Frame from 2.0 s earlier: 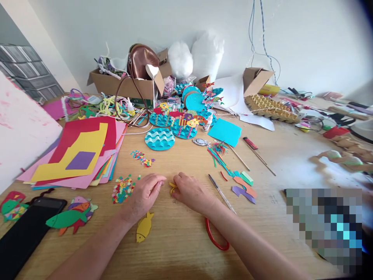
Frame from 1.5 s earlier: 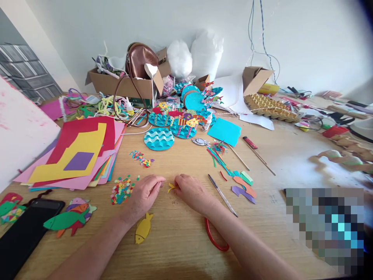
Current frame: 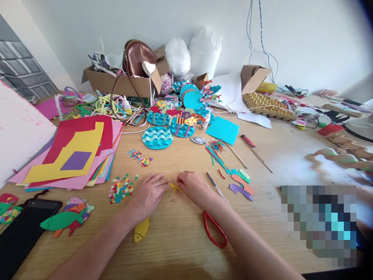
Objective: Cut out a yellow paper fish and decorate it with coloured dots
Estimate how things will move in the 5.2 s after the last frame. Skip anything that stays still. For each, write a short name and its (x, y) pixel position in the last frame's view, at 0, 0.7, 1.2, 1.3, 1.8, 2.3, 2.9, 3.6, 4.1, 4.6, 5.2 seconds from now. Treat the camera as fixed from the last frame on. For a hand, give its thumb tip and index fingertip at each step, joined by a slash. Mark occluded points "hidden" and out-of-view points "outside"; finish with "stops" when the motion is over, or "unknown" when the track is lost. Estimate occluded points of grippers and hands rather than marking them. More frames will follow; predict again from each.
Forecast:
left hand: (161, 190)/(172, 189) (159, 183)/(169, 183) (158, 183)/(166, 184) (158, 183)/(166, 185) (159, 183)/(165, 185) (158, 183)/(165, 185) (167, 193)/(177, 191) (169, 190)/(175, 189) (163, 186)/(171, 188) (162, 185)/(168, 188) (162, 185)/(168, 186)
right hand: (181, 182)/(178, 184) (173, 185)/(172, 183) (176, 179)/(173, 182) (178, 180)/(176, 183) (185, 183)/(178, 182) (183, 181)/(177, 181) (185, 180)/(183, 182) (186, 179)/(182, 181) (180, 183)/(177, 185) stops

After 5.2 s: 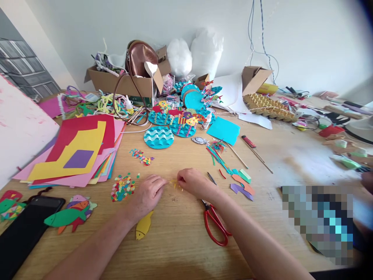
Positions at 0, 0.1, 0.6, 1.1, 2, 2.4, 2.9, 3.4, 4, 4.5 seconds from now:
yellow paper scraps: (177, 185) (178, 185) (178, 186) (176, 185) (176, 184) (173, 187) (173, 186) (205, 156) hidden hidden
right hand: (181, 180)/(180, 184) (183, 178)/(180, 182) (183, 186)/(182, 187) (181, 182)/(179, 184) (180, 187)/(177, 185) (178, 184)/(177, 185) (179, 184)/(177, 186) (207, 158)/(203, 160) unknown

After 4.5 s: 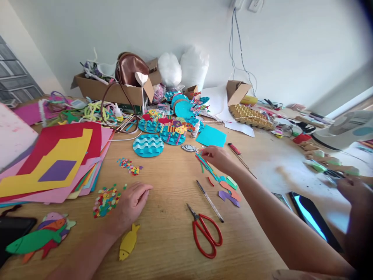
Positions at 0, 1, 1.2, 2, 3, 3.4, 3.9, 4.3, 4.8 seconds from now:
right hand: (203, 156)/(201, 158) (182, 207)/(168, 201) (174, 217)/(161, 210) (182, 207)/(170, 199) (183, 206)/(170, 198) (181, 202)/(173, 200) (174, 198)/(172, 202) (177, 200)/(171, 201) (176, 194)/(174, 198)

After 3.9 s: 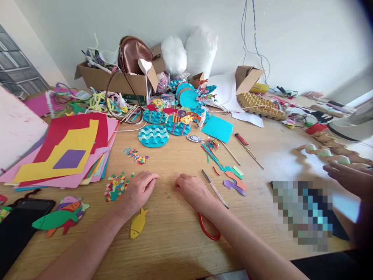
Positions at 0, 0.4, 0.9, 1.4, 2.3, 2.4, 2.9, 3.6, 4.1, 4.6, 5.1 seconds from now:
right hand: (180, 185)/(178, 189) (183, 187)/(177, 189) (183, 182)/(181, 186) (182, 185)/(178, 188) (183, 202)/(172, 192) (185, 203)/(173, 193) (186, 193)/(181, 188) (218, 140)/(218, 138) (217, 138)/(217, 136) (196, 194)/(183, 186) (184, 204)/(176, 197)

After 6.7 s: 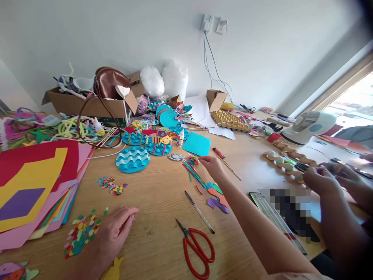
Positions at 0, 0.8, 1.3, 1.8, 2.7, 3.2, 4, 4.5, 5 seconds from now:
yellow paper fish: (113, 271) (113, 271) (113, 271) (113, 271) (120, 267) (119, 265) (125, 254) (134, 251) (151, 240)
red-handled scissors: (196, 247) (196, 247) (196, 247) (191, 243) (187, 236) (191, 241) (226, 251) (237, 252) (226, 240)
left hand: (132, 215)/(140, 213) (133, 214)/(140, 213) (133, 213)/(139, 211) (125, 215)/(133, 207) outside outside/(115, 260) outside/(126, 266) outside/(137, 265) outside/(154, 248)
right hand: (198, 159)/(197, 159) (197, 156)/(198, 153) (201, 158)/(201, 162) (199, 251)/(196, 248) (190, 241)/(184, 240) (195, 245)/(189, 241) (229, 253)/(224, 246) (231, 241)/(228, 240) (157, 245)/(152, 252)

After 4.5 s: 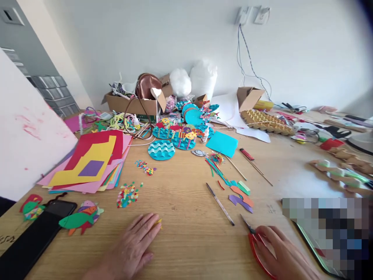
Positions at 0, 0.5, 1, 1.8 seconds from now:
yellow paper fish: (159, 223) (172, 218) (168, 215) (173, 213)
red-handled scissors: (258, 247) (246, 226) stops
left hand: (147, 247)/(164, 226) (168, 250)/(177, 219) (156, 252)/(168, 220) (163, 237)/(173, 215)
right hand: (253, 237)/(250, 236) (180, 217)/(175, 222) (178, 232)/(169, 218) (200, 181)/(192, 176)

